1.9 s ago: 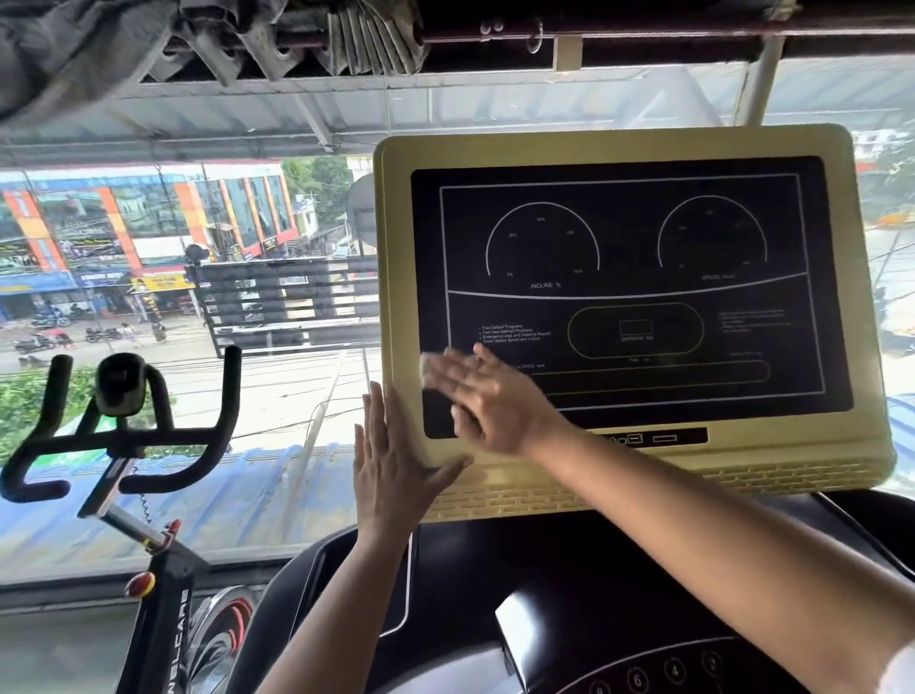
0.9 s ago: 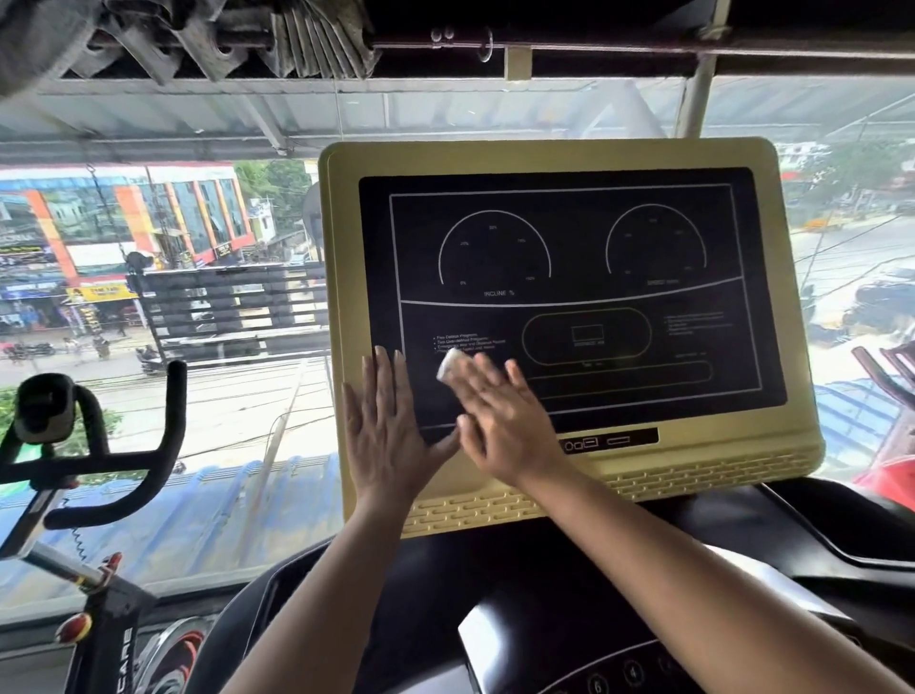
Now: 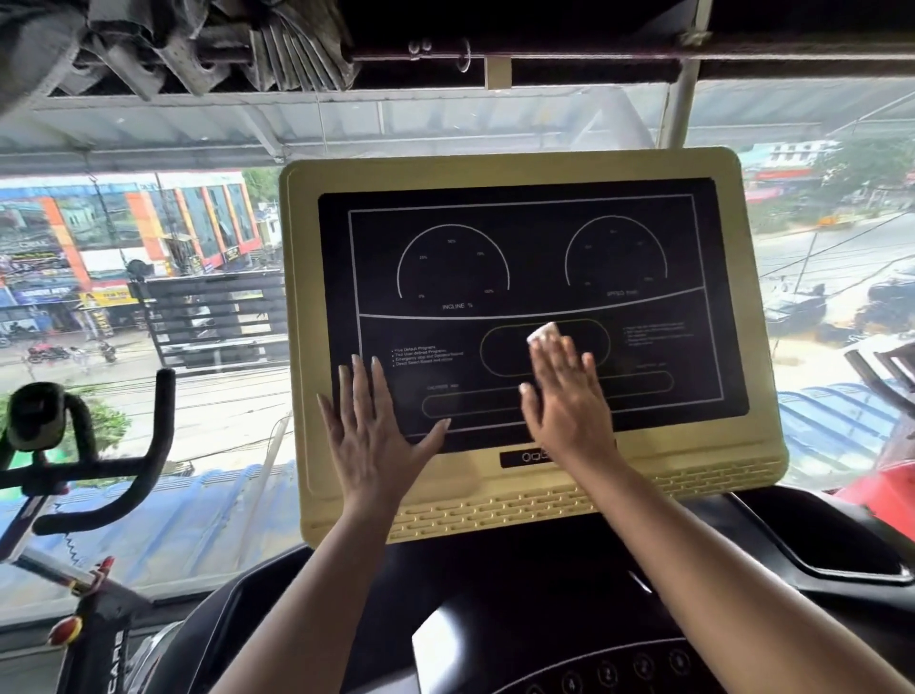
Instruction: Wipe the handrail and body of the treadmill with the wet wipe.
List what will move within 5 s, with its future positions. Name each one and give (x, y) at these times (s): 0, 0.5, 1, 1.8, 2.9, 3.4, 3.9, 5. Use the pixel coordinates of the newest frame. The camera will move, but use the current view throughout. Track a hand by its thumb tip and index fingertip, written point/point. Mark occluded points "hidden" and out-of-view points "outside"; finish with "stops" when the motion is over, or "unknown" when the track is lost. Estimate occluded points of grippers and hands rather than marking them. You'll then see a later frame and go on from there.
white wet wipe: (543, 333) (530, 352) (676, 336) (684, 320) (584, 321) (554, 294) (398, 315) (388, 277)
left hand: (446, 417)/(366, 363) (516, 396)/(437, 343) (582, 368)/(497, 323) (578, 373)/(506, 328) (539, 389)/(499, 336) (459, 398)/(426, 344) (386, 391)/(324, 331) (394, 373)/(317, 318)
right hand: (530, 384)/(545, 340) (533, 408)/(540, 356) (632, 366)/(666, 337) (637, 361)/(676, 323) (587, 366)/(593, 321) (513, 330)/(550, 296) (405, 357)/(403, 312) (388, 329)/(392, 284)

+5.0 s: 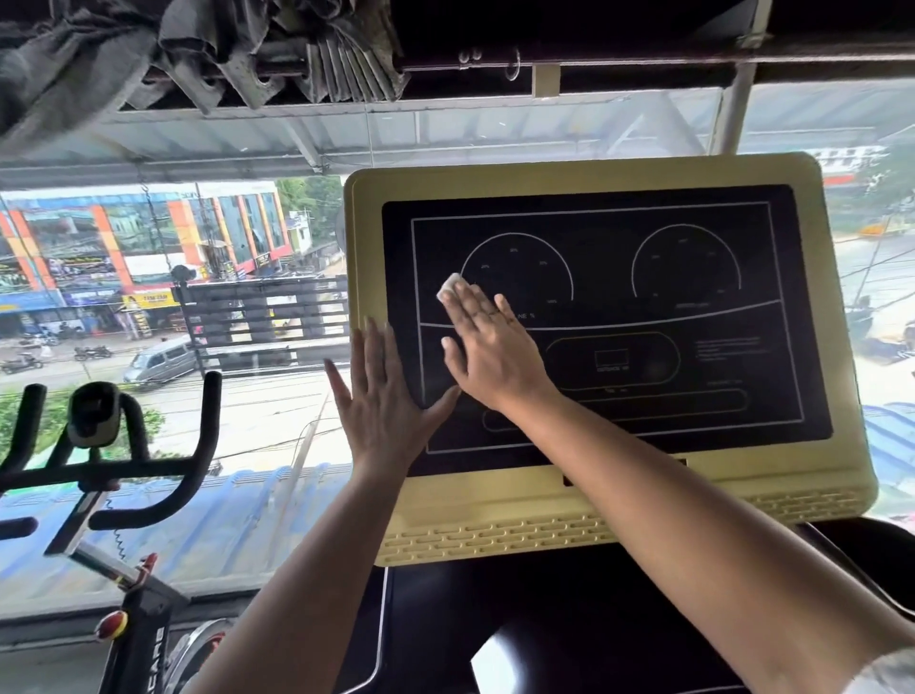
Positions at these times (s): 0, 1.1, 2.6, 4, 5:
white wet wipe: (450, 286) (622, 268) (812, 249) (626, 243) (407, 265)
left hand: (455, 384)/(378, 326) (520, 360)/(445, 305) (620, 337)/(557, 288) (505, 373)/(467, 308) (445, 342)/(371, 271)
right hand: (449, 338)/(452, 293) (617, 320)/(635, 277) (781, 290)/(805, 251) (561, 280)/(621, 247) (435, 293)/(409, 265)

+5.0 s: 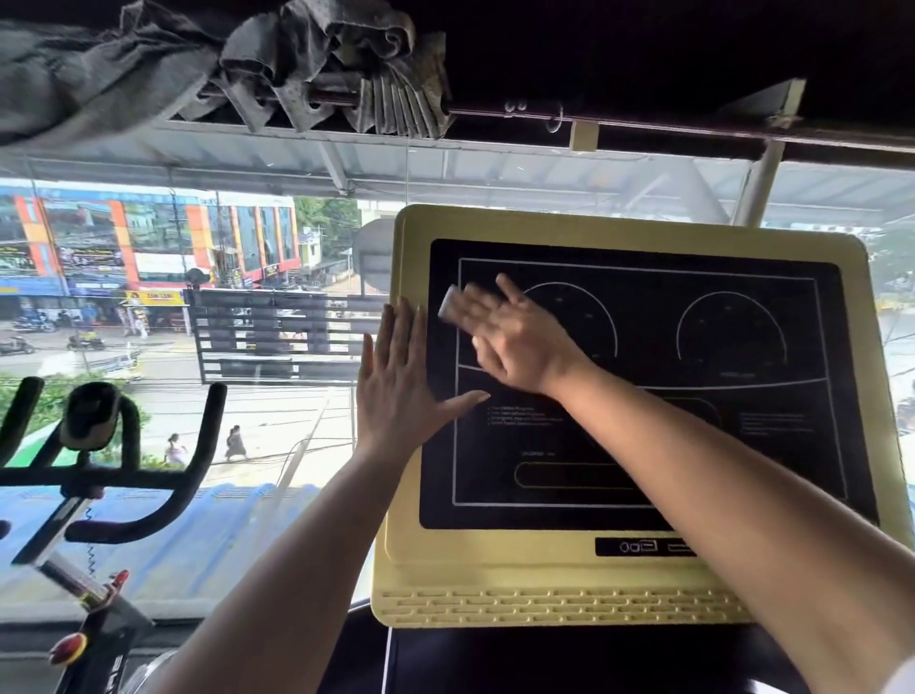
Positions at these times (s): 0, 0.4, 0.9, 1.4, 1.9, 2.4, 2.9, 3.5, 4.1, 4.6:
white wet wipe: (450, 303) (438, 321) (426, 267) (496, 279) (613, 264) (678, 268) (634, 245) (659, 287) (734, 294) (759, 292)
left hand: (483, 388)/(412, 306) (483, 384)/(411, 307) (482, 387)/(411, 309) (508, 340)/(442, 263) (511, 339)/(456, 272) (512, 353)/(476, 296) (549, 343)/(487, 284) (563, 338)/(503, 283) (600, 334)/(546, 280) (739, 342)/(692, 278)
right hand: (476, 335)/(451, 304) (472, 348)/(440, 322) (450, 314)/(431, 279) (506, 326)/(490, 281) (579, 315)/(592, 269) (660, 309)/(676, 268) (642, 289)/(642, 241) (687, 333)/(666, 292) (770, 330)/(746, 288) (778, 332)/(756, 287)

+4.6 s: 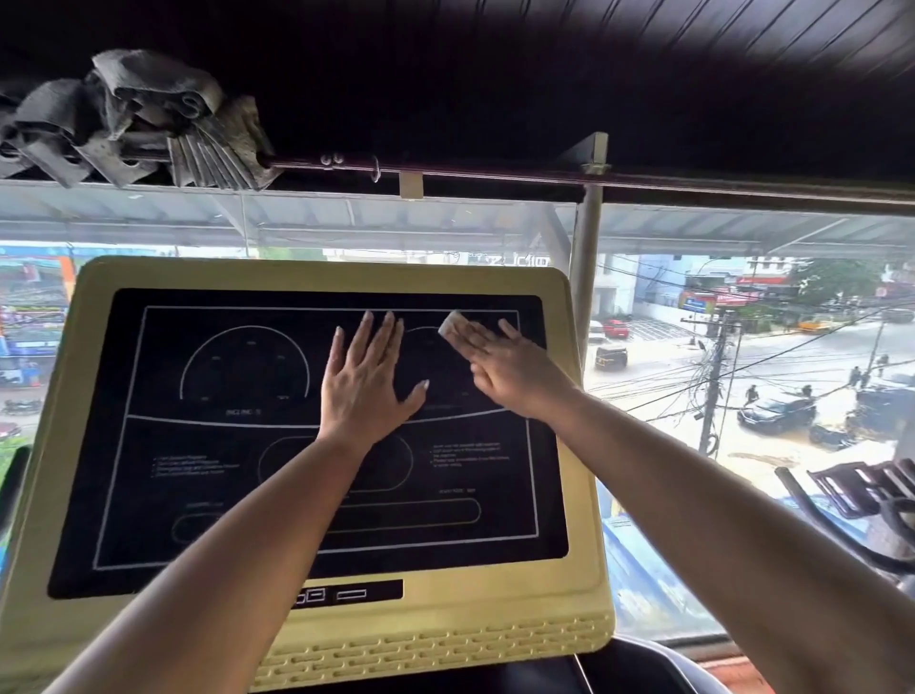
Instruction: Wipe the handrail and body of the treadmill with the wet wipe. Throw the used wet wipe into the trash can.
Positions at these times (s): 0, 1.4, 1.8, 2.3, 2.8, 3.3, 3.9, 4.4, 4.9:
white wet wipe: (452, 325) (535, 371) (546, 450) (750, 593) hidden hidden hidden hidden hidden
left hand: (426, 374)/(390, 314) (428, 414)/(411, 358) (433, 469)/(426, 406) (597, 589)/(601, 521) unknown
right hand: (473, 362)/(451, 321) (552, 402)/(528, 367) (580, 454)/(540, 440) (806, 622)/(769, 605) unknown

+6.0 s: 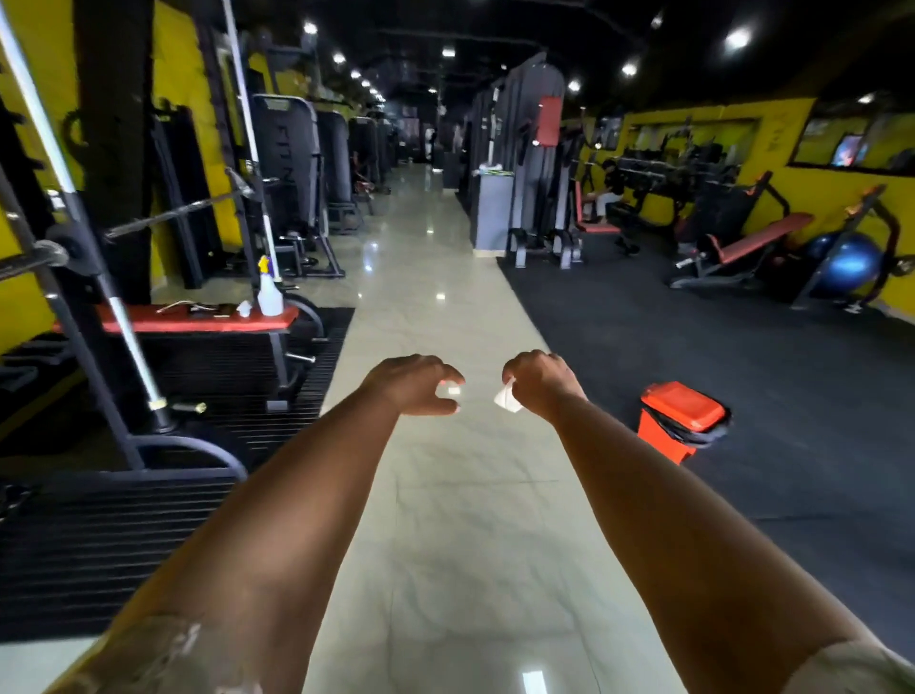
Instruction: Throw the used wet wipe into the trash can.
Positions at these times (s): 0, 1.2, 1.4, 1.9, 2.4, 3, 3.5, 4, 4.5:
white wet wipe: (508, 398) (732, 331) (770, 332) (853, 327) (854, 311) (827, 286) (815, 281) (807, 283) (783, 281)
left hand: (457, 406)/(464, 378) (702, 330)/(700, 322) (741, 328)/(740, 321) (822, 321)/(816, 316) (820, 311)/(811, 306) (811, 284)/(801, 280) (803, 284)/(788, 279) (805, 289)/(787, 284) (777, 285)/(760, 279)
right hand: (528, 374)/(504, 372) (747, 319)/(731, 319) (785, 321)/(767, 320) (870, 316)/(847, 315) (867, 303)/(846, 302) (839, 278)/(824, 279) (823, 275)/(810, 276) (813, 274)/(800, 276) (790, 274)/(779, 276)

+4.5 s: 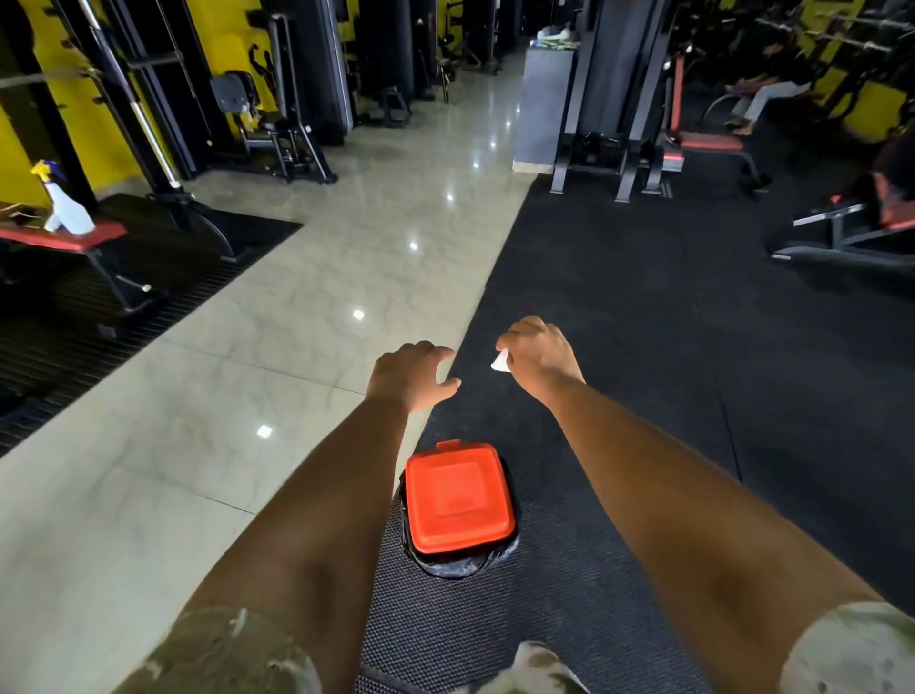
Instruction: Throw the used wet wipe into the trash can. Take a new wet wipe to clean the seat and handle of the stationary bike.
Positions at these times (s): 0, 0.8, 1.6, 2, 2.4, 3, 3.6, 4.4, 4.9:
white wet wipe: (500, 362) (494, 346) (487, 385) (479, 422) hidden hidden hidden hidden hidden
left hand: (456, 375)/(450, 344) (449, 354)/(446, 327) (448, 401)/(446, 378) (444, 428)/(442, 408) (437, 415)/(434, 395) (338, 322)/(332, 290) (114, 275)/(74, 251) outside unknown
right hand: (522, 350)/(507, 346) (510, 326)/(491, 323) (493, 372)/(481, 374) (486, 411)/(476, 413) (485, 392)/(473, 393) (400, 282)/(379, 267) (191, 228)/(148, 213) outside unknown

